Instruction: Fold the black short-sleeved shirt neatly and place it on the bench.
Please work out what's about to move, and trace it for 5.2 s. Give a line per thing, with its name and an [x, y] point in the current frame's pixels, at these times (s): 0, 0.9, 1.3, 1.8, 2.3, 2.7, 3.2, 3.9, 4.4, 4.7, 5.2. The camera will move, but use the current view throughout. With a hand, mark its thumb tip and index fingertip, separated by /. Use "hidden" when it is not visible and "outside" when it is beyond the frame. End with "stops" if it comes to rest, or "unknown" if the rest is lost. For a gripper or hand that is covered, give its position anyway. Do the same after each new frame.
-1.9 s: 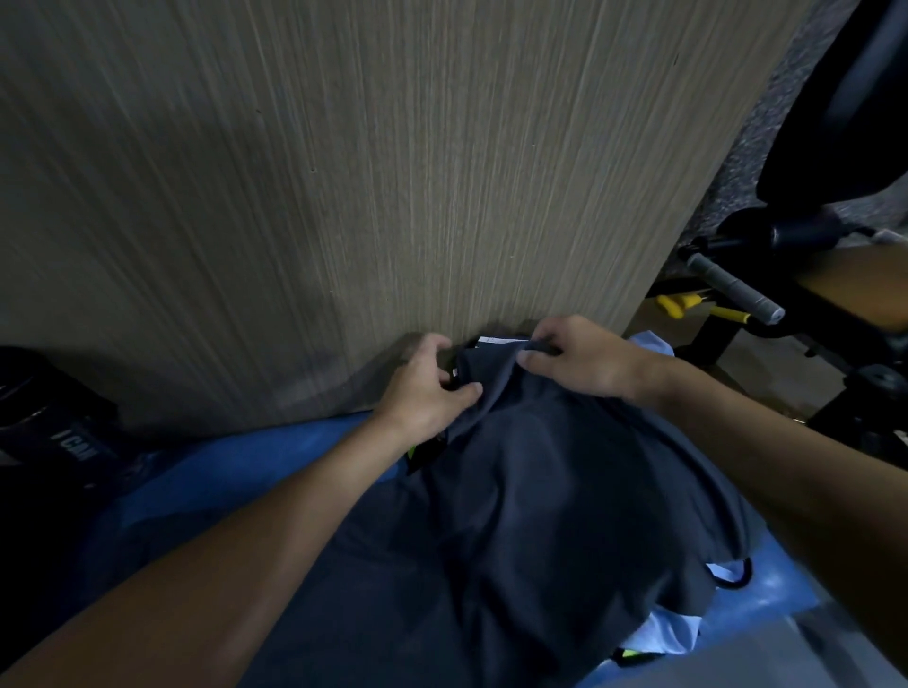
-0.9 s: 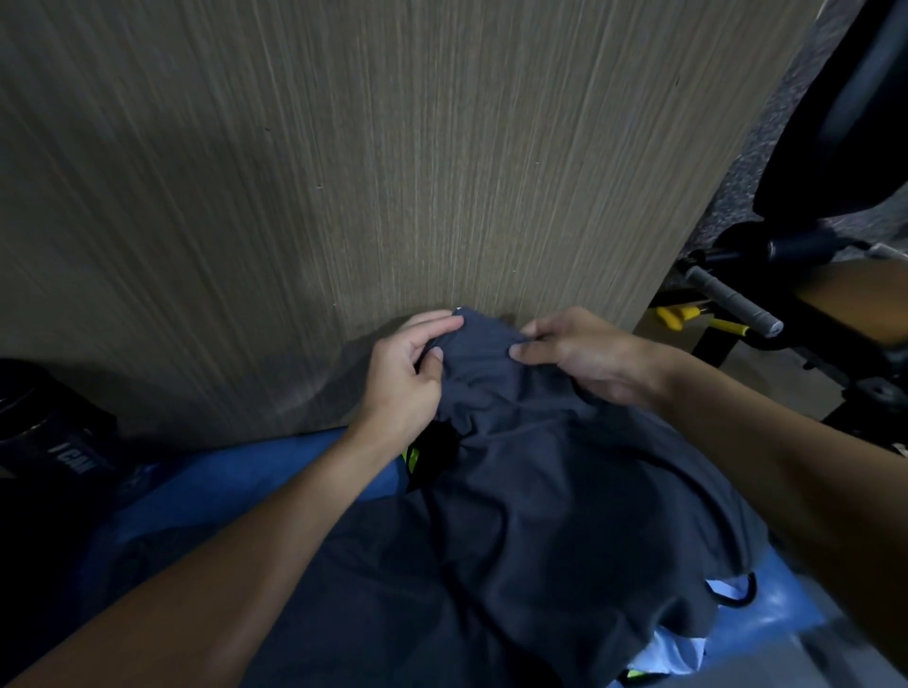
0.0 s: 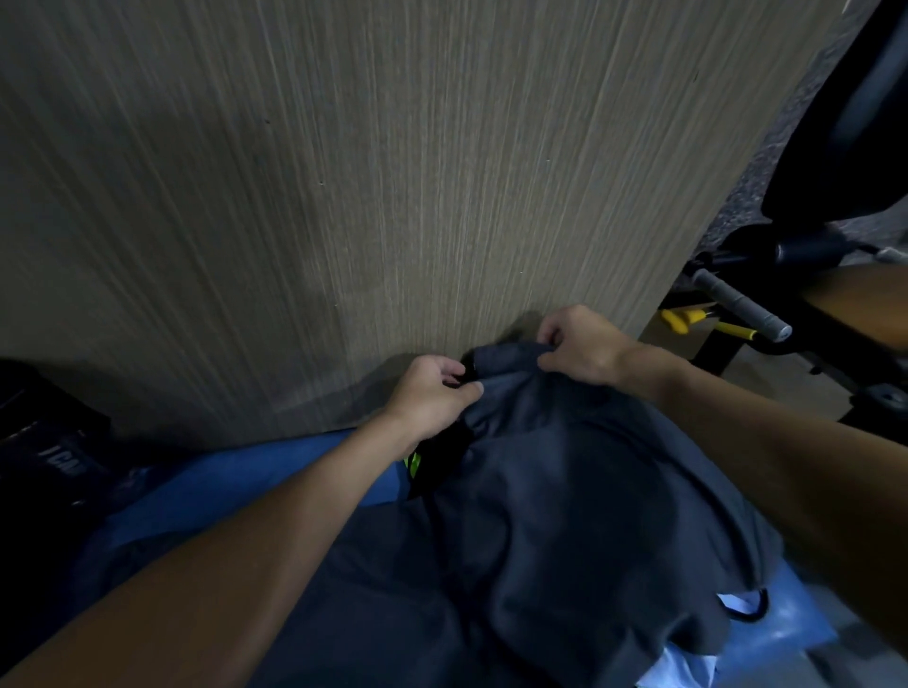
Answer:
black short-sleeved shirt: [504, 550] [503, 583] [495, 604] [506, 633] [524, 624] [517, 635] [510, 599] [517, 604] [475, 646] outside outside
left hand: [480, 383]/[462, 367] [499, 474]/[523, 448] [544, 471]/[544, 438] [626, 550]/[606, 447] [608, 504]/[602, 482] [631, 480]/[622, 473] [675, 435]/[712, 402] [730, 480]/[721, 415] [673, 461]/[673, 451] [487, 509]/[538, 523] [402, 564]/[453, 541]
right hand: [543, 360]/[541, 355] [639, 390]/[631, 404] [610, 417]/[639, 386] [661, 481]/[656, 400] [684, 388]/[703, 427] [654, 397]/[661, 405] [716, 498]/[731, 449] [773, 502]/[799, 500] [794, 591]/[802, 564] outside/[581, 655] outside/[459, 640]

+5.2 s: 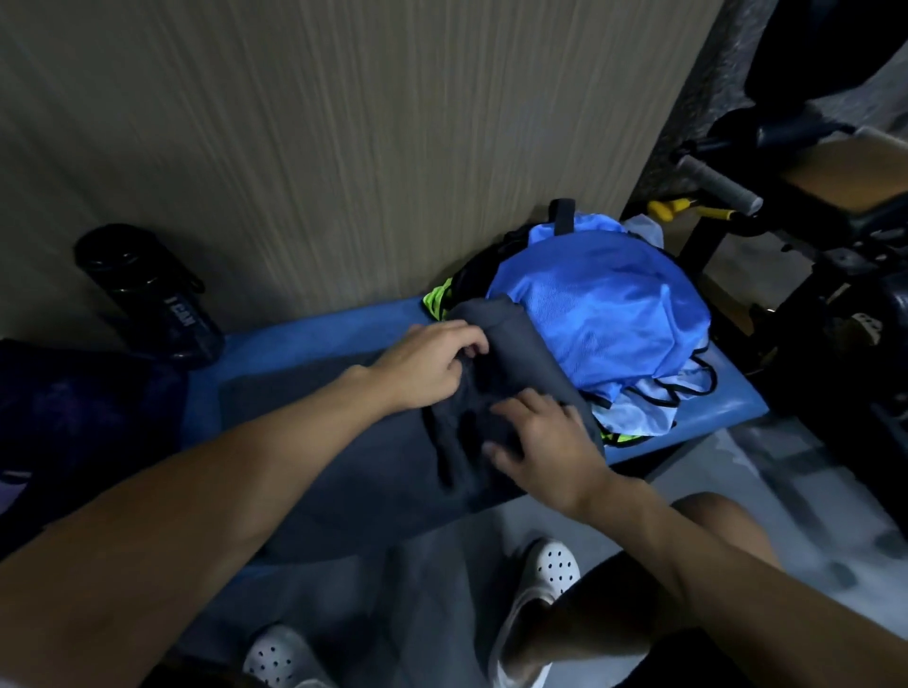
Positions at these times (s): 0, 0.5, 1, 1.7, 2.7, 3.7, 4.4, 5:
black short-sleeved shirt: [404, 447] [423, 438] [377, 413] [386, 422] [348, 457] [327, 447] [336, 444] [352, 438]
left hand: [448, 362]/[484, 346] [503, 351]/[502, 315] [424, 281]/[391, 218] [334, 405]/[333, 370] [216, 587]/[174, 591] [165, 555]/[178, 558] [311, 528]/[302, 485] [340, 506]/[332, 454]
right hand: [487, 445]/[493, 407] [545, 394]/[561, 386] [502, 310]/[501, 288] [441, 405]/[450, 371] [194, 456]/[190, 403] [230, 365]/[218, 367] [329, 336]/[311, 329] [315, 387]/[309, 377]

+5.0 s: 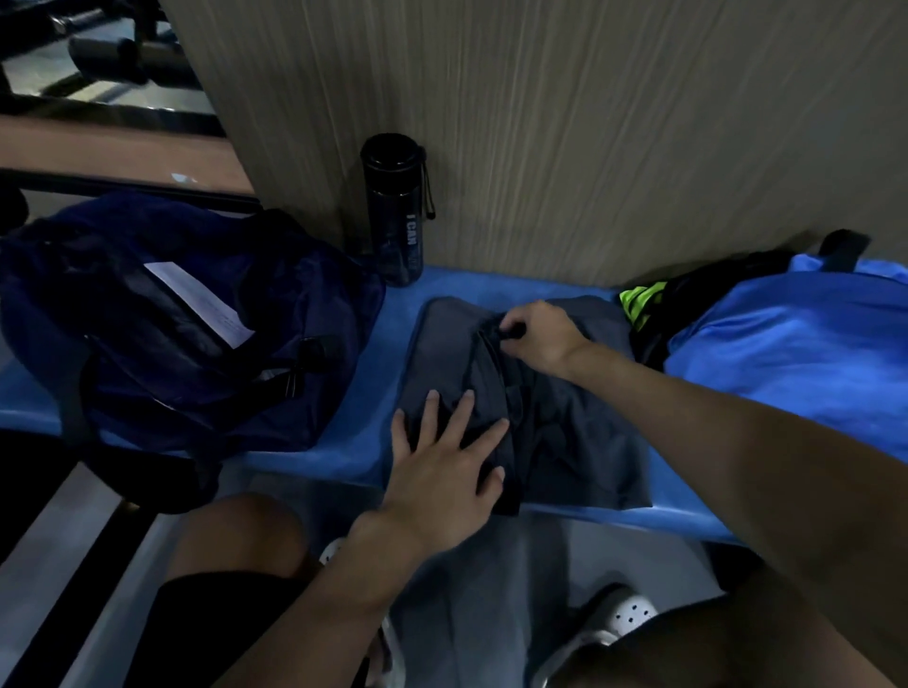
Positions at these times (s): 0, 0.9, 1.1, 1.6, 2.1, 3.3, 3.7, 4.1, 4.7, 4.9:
black short-sleeved shirt: [525, 404] [510, 417] [510, 422] [606, 366] [574, 373] [545, 385] [525, 383] [525, 371] [524, 310] [522, 305]
left hand: [503, 463]/[506, 411] [580, 341]/[645, 325] [588, 351]/[609, 351] [565, 266]/[591, 251] [510, 306]/[553, 278] [539, 384]/[536, 340] [511, 388]/[477, 335] [518, 391]/[517, 351] [510, 314]/[509, 284] [505, 306]/[505, 278]
right hand: [500, 341]/[497, 330] [601, 437]/[646, 431] [605, 443]/[632, 436] [716, 379]/[711, 367] [617, 458]/[600, 428] [571, 407]/[576, 363] [563, 404]/[564, 356] [542, 387]/[546, 346] [528, 316]/[531, 286] [530, 311]/[533, 279]

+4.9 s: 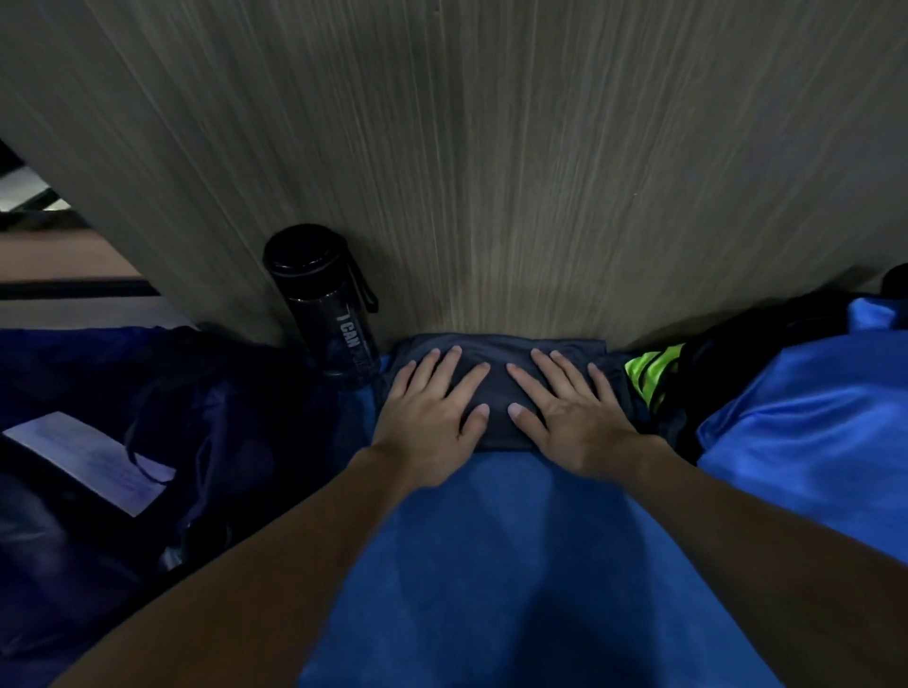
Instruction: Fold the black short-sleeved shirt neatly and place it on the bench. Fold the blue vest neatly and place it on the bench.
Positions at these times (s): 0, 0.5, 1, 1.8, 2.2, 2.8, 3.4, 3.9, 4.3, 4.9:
black short-sleeved shirt: [504, 393] [477, 390] stops
shiny blue vest with black trim: [834, 433] [834, 433] [853, 444] [857, 439] [842, 442] [859, 456] [818, 641] [847, 592] [799, 573] [794, 542]
left hand: [479, 404]/[477, 362] [596, 404]/[593, 350] outside/[862, 388] [898, 469]/[842, 395] [881, 455]/[814, 393] outside unknown
right hand: [512, 404]/[512, 359] [655, 413]/[662, 358] outside outside outside outside unknown

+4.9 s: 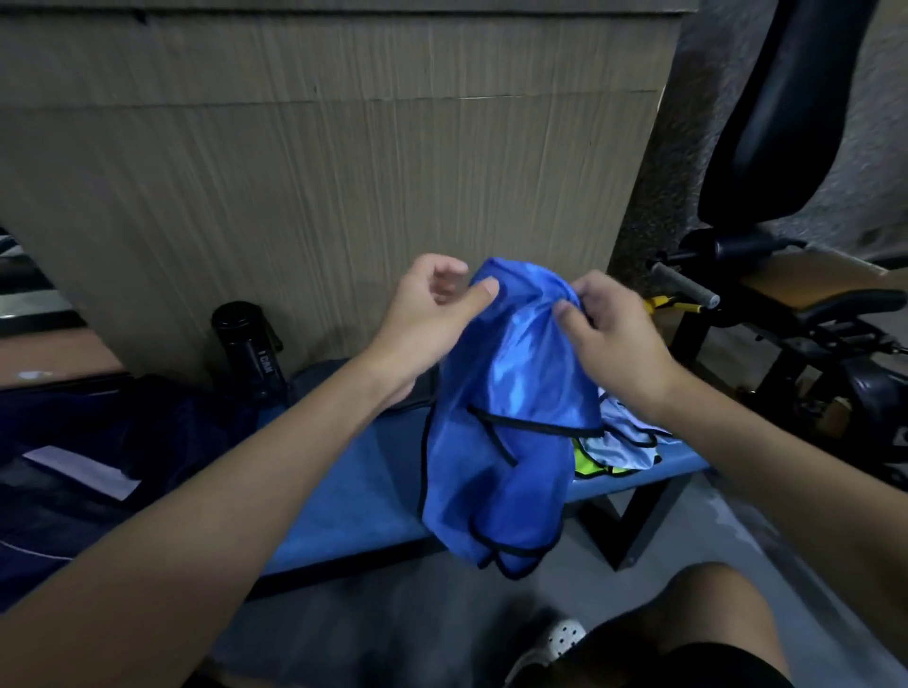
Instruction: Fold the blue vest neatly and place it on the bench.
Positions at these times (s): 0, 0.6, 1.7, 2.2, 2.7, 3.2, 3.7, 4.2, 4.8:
shiny blue vest with black trim: [506, 418] [555, 450] [514, 448] [523, 454] [520, 446] [567, 468] [524, 460] [531, 475] [522, 467]
left hand: [492, 287]/[470, 273] [531, 282]/[538, 292] [524, 253]/[525, 281] [542, 339]/[533, 328] [494, 259]/[471, 295] [541, 312]/[549, 307] [518, 245]/[518, 266] [544, 333]/[523, 293] [537, 288]/[519, 262]
right hand: [551, 299]/[558, 315] [587, 299]/[607, 278] [549, 342]/[557, 339] [609, 268]/[607, 283] [598, 306]/[601, 309] [598, 289]/[591, 296] [574, 311]/[576, 304] [545, 258]/[579, 290] [557, 273]/[554, 295]

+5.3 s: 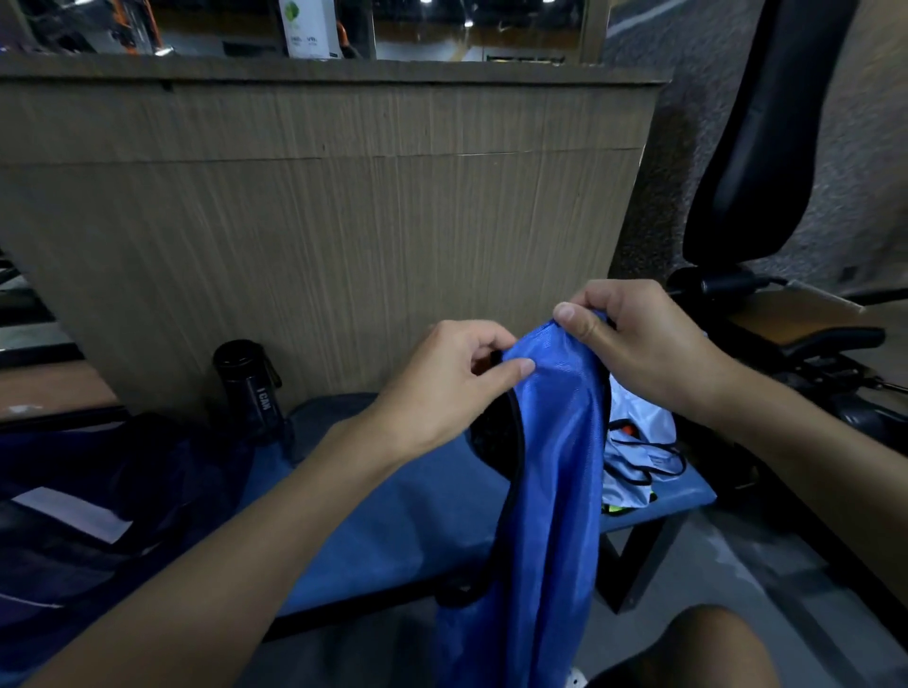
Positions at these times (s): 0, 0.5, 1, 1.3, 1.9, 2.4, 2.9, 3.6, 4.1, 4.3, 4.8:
shiny blue vest with black trim: [542, 511] [534, 505] [556, 499] [577, 490] [496, 493] [528, 482] [502, 505] [523, 507] [516, 509] [514, 513] [526, 522]
left hand: [528, 362]/[527, 366] [548, 355]/[550, 343] [565, 390]/[550, 407] [540, 413]/[525, 448] [522, 385]/[520, 392] [454, 401]/[446, 400] [503, 383]/[515, 361] [508, 346]/[494, 357] [524, 343]/[503, 363] [532, 356]/[507, 367] [516, 345]/[502, 338]
right hand: [552, 306]/[562, 334] [552, 332]/[558, 336] [569, 308]/[580, 327] [645, 264]/[647, 278] [535, 399]/[540, 416] [596, 376]/[601, 391] [518, 403]/[525, 419] [558, 370]/[552, 358] [536, 377]/[530, 376] [529, 377]/[537, 382] [533, 378]/[542, 381]

